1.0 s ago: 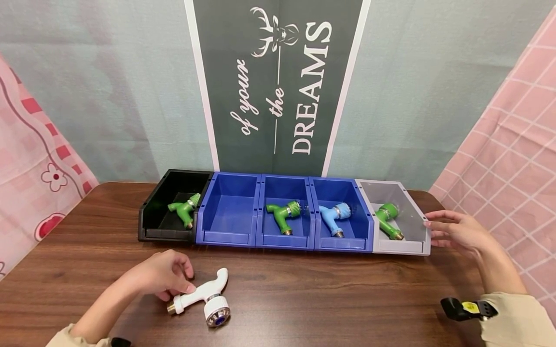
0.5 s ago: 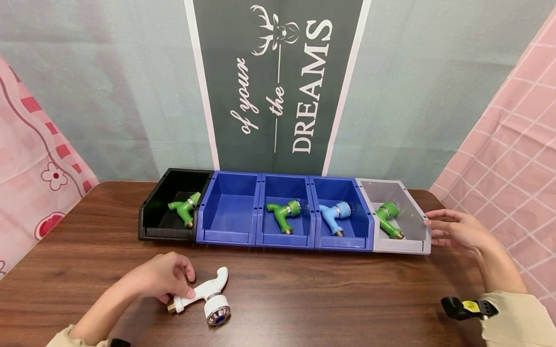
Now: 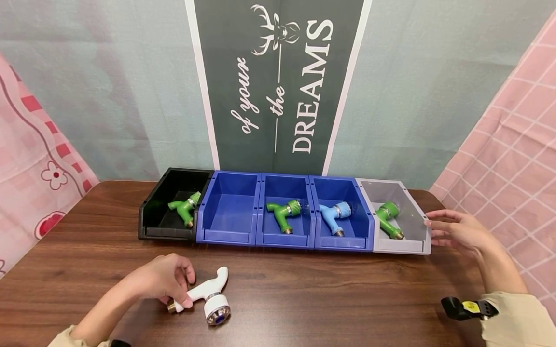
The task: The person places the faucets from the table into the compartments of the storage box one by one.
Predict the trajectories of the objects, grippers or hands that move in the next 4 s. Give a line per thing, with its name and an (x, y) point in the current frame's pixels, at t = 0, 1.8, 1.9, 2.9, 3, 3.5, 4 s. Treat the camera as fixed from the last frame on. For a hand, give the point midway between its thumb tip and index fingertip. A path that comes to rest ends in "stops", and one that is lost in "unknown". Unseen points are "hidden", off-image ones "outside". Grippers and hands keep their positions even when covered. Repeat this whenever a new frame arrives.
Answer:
white faucet: (207, 290) (208, 260) (207, 258) (214, 232) (214, 230) (222, 219) (225, 212)
left hand: (192, 299) (195, 280) (196, 277) (207, 252) (208, 250) (216, 240) (222, 231)

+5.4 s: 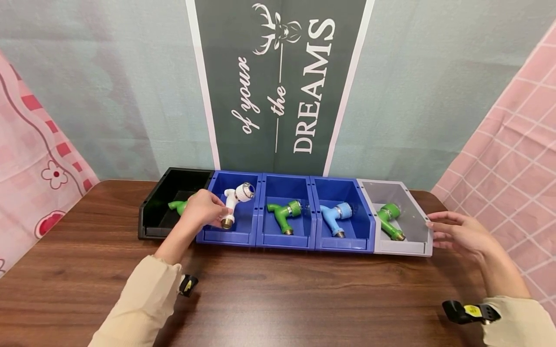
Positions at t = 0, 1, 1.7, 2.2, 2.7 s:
white faucet: (234, 199) (236, 212) stops

